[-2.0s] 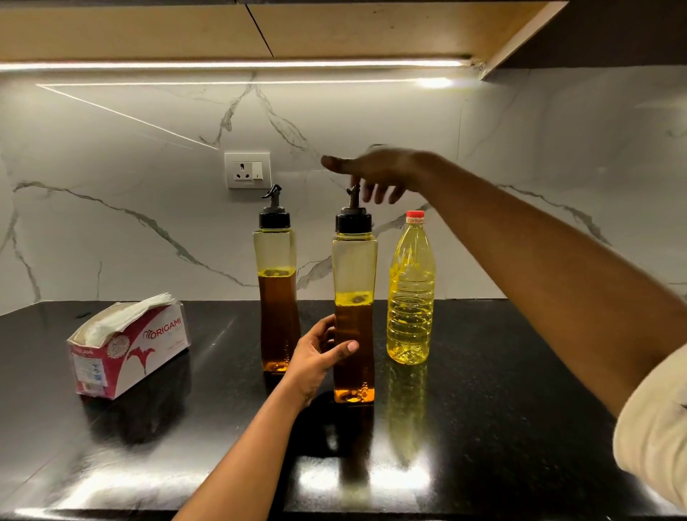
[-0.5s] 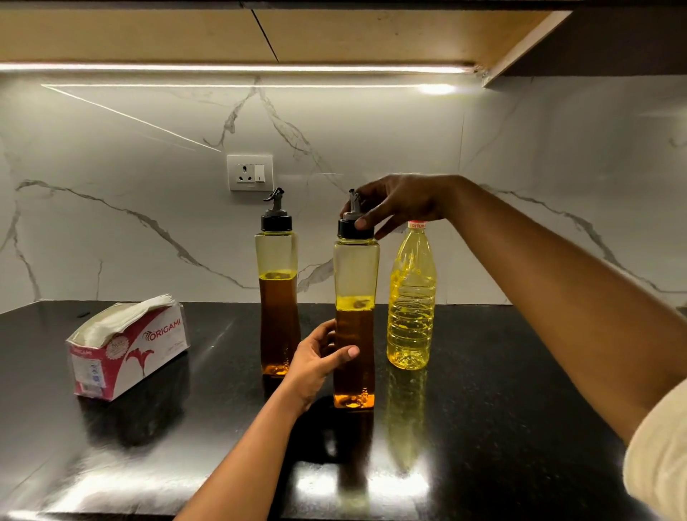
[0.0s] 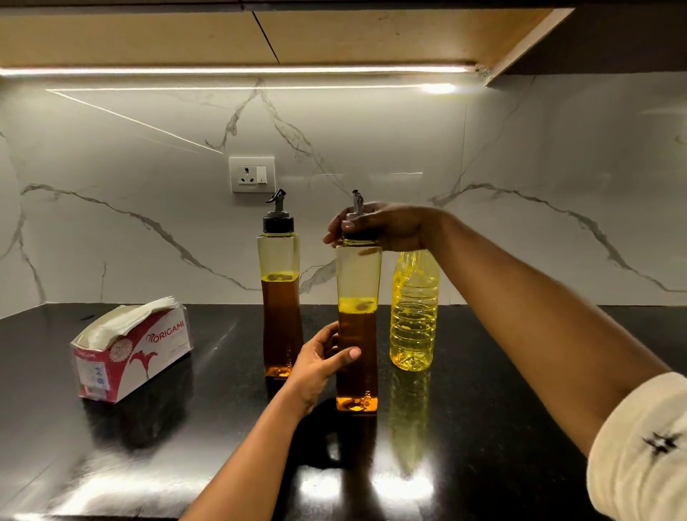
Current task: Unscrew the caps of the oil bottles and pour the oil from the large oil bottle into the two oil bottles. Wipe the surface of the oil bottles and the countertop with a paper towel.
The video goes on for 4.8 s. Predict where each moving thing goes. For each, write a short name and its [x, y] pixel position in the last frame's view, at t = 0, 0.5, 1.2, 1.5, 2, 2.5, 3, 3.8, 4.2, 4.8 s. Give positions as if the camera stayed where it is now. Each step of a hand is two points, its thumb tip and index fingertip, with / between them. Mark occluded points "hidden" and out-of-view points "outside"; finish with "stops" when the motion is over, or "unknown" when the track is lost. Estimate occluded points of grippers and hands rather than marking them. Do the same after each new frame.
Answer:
tall oil dispenser bottle: [357, 320] [359, 320] [359, 321] [362, 319] [360, 312] [356, 299] [357, 293] stops
left hand: [364, 356]/[354, 329] [366, 353]/[350, 326] [365, 354]/[353, 326] [366, 355]/[354, 327] [357, 375]/[339, 329] [344, 355]/[334, 325] [164, 330]/[147, 310] [142, 362]/[103, 328] stops
right hand: [339, 229]/[331, 233] [332, 228]/[335, 225] [340, 234]/[347, 218] [334, 230]/[352, 218] [365, 389]/[371, 352] [361, 366]/[373, 333] [267, 350]/[265, 341] [150, 312]/[146, 306] [157, 324]/[150, 320] [148, 310]/[147, 311]

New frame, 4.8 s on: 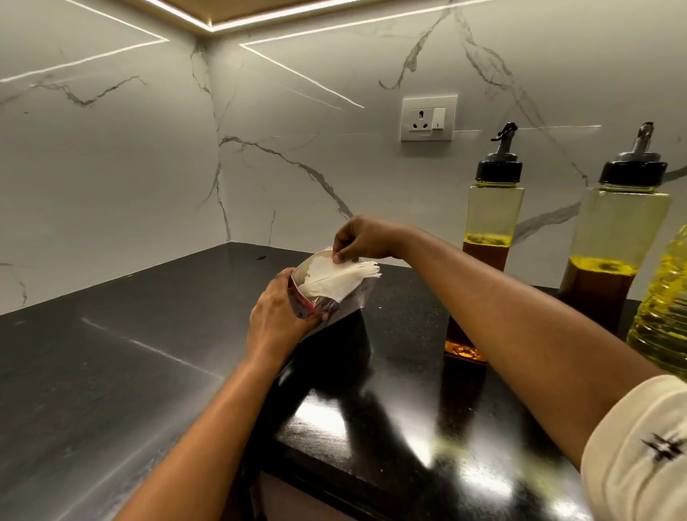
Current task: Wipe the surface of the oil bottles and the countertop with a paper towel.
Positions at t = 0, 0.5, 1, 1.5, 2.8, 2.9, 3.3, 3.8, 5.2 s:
tall oil dispenser bottle: [486, 254] [486, 254] [486, 254] [486, 254] [488, 276] [496, 281] [524, 296] [518, 298] [514, 293]
white paper towel: [335, 275] [325, 254] [319, 252] [316, 209] [560, 317] [568, 318] [563, 288] [531, 398] [542, 367]
red and white tissue box: [331, 298] [329, 298] [320, 296] [320, 293] [311, 292] stops
left hand: [331, 310]/[296, 269] [329, 308]/[290, 267] [322, 300]/[275, 260] [318, 297]/[270, 260] [506, 259]/[487, 250] [517, 263]/[495, 253] [545, 181]/[511, 179] [521, 188]/[532, 186] [528, 164]/[511, 170]
right hand: [337, 259]/[335, 260] [325, 242]/[321, 229] [316, 236]/[321, 232] [328, 181]/[330, 187] [603, 297]/[613, 293] [604, 298]/[614, 295] [577, 284]/[550, 276] [566, 336]/[515, 347] [536, 363]/[521, 354]

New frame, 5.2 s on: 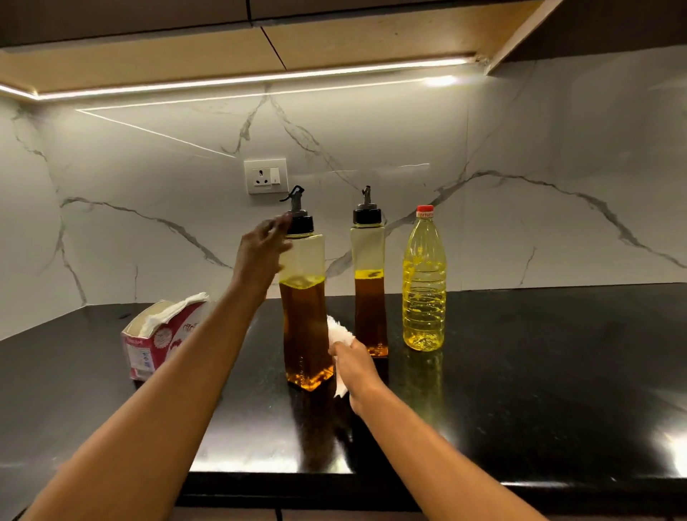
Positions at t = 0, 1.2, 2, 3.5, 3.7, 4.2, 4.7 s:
white paper towel: [338, 350] [327, 366] [315, 254] [310, 235] [323, 360] [319, 340] [318, 363]
left hand: [289, 219]/[289, 221] [300, 235]/[301, 227] [293, 236]/[295, 228] [294, 240]/[287, 217] [294, 242]/[287, 218] [294, 242]/[289, 218] [313, 221]/[295, 223]
right hand: [331, 348]/[323, 344] [328, 313]/[317, 333] [324, 210]/[309, 229] [328, 202]/[307, 214] [325, 305]/[316, 320] [325, 291]/[315, 303] [325, 322]/[318, 338]

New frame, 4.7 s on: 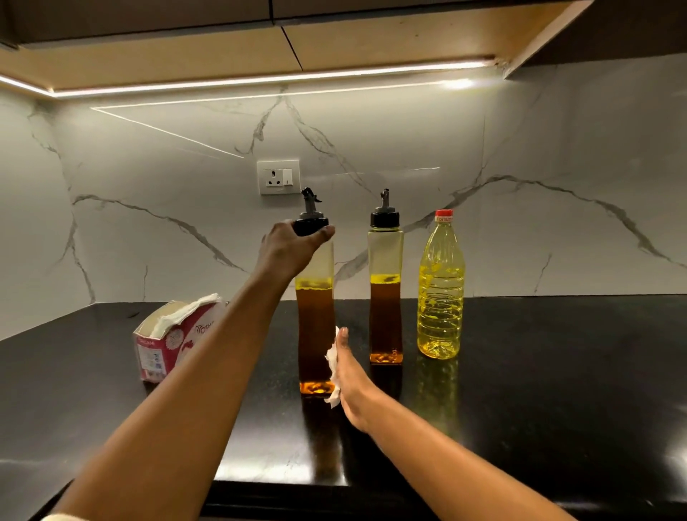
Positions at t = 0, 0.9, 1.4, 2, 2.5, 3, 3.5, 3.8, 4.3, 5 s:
tall oil dispenser bottle: [316, 308] [317, 303] [313, 306] [314, 305] [315, 305] [322, 308] [329, 313] stops
white paper towel: [333, 370] [330, 304] [329, 349] [326, 283] [337, 364] [333, 294] [325, 212] [326, 224] [362, 214] [335, 220]
left hand: [333, 224]/[313, 226] [311, 233]/[316, 221] [304, 235]/[311, 224] [308, 233]/[313, 223] [303, 236]/[312, 225] [323, 278]/[303, 259] [330, 288]/[310, 255] [330, 288]/[312, 260] [326, 291]/[319, 262] [326, 290]/[320, 263]
right hand: [342, 327]/[332, 343] [346, 268]/[319, 282] [344, 300]/[323, 314] [339, 240]/[315, 253] [335, 324]/[330, 344] [336, 295]/[330, 279] [326, 209]/[323, 205] [323, 231]/[336, 213] [360, 217]/[360, 205] [341, 230]/[338, 210]

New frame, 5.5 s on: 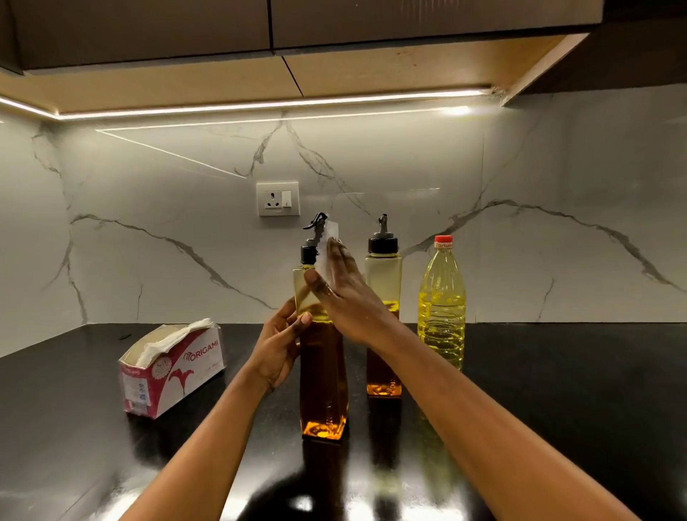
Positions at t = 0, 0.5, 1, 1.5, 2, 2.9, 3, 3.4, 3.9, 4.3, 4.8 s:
white paper towel: [326, 248] [323, 245] [324, 246] [323, 241] [318, 239] [313, 246] [312, 239] [300, 234] [317, 240] [304, 241] [322, 248]
left hand: [318, 315]/[317, 295] [334, 327]/[303, 290] [329, 341]/[315, 305] [325, 343]/[319, 309] [318, 344]/[316, 304] [320, 347]/[301, 311] [318, 347]/[300, 310] [314, 350]/[302, 309] [312, 349]/[304, 312] [312, 349]/[306, 313] [335, 361]/[308, 312]
right hand: [309, 273]/[332, 236] [311, 262]/[328, 232] [330, 267]/[329, 234] [329, 268]/[325, 239] [321, 257]/[320, 233] [321, 250]/[314, 234] [322, 251]/[312, 236] [324, 243]/[309, 246] [325, 251]/[315, 238] [325, 246]/[313, 238] [328, 253]/[321, 230]

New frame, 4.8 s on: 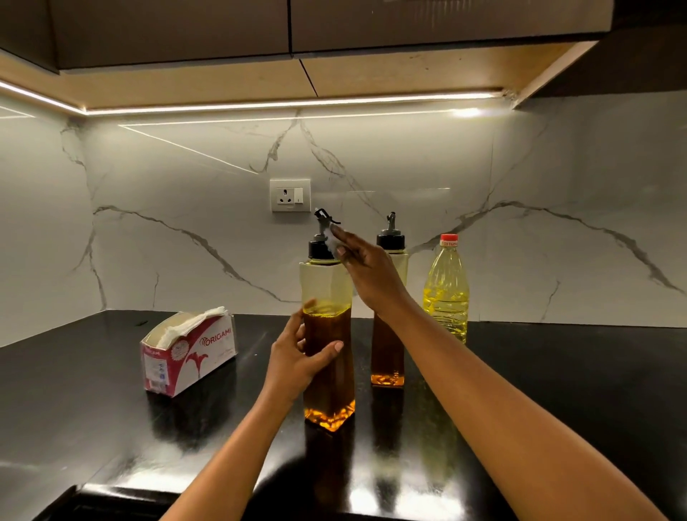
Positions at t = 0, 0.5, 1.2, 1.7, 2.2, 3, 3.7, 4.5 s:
white paper towel: [333, 242] [335, 243] [322, 236] [353, 250] [344, 253] [309, 234] [331, 233] [353, 263]
left hand: [342, 348]/[318, 303] [333, 347]/[321, 315] [329, 348]/[326, 321] [330, 347]/[326, 321] [322, 343]/[320, 320] [333, 360]/[327, 325] stops
right hand: [338, 247]/[333, 225] [342, 246]/[334, 234] [339, 242]/[332, 239] [351, 254]/[347, 243] [337, 257]/[340, 252] [336, 228]/[326, 229] [350, 251]/[339, 239] [359, 273]/[355, 253]

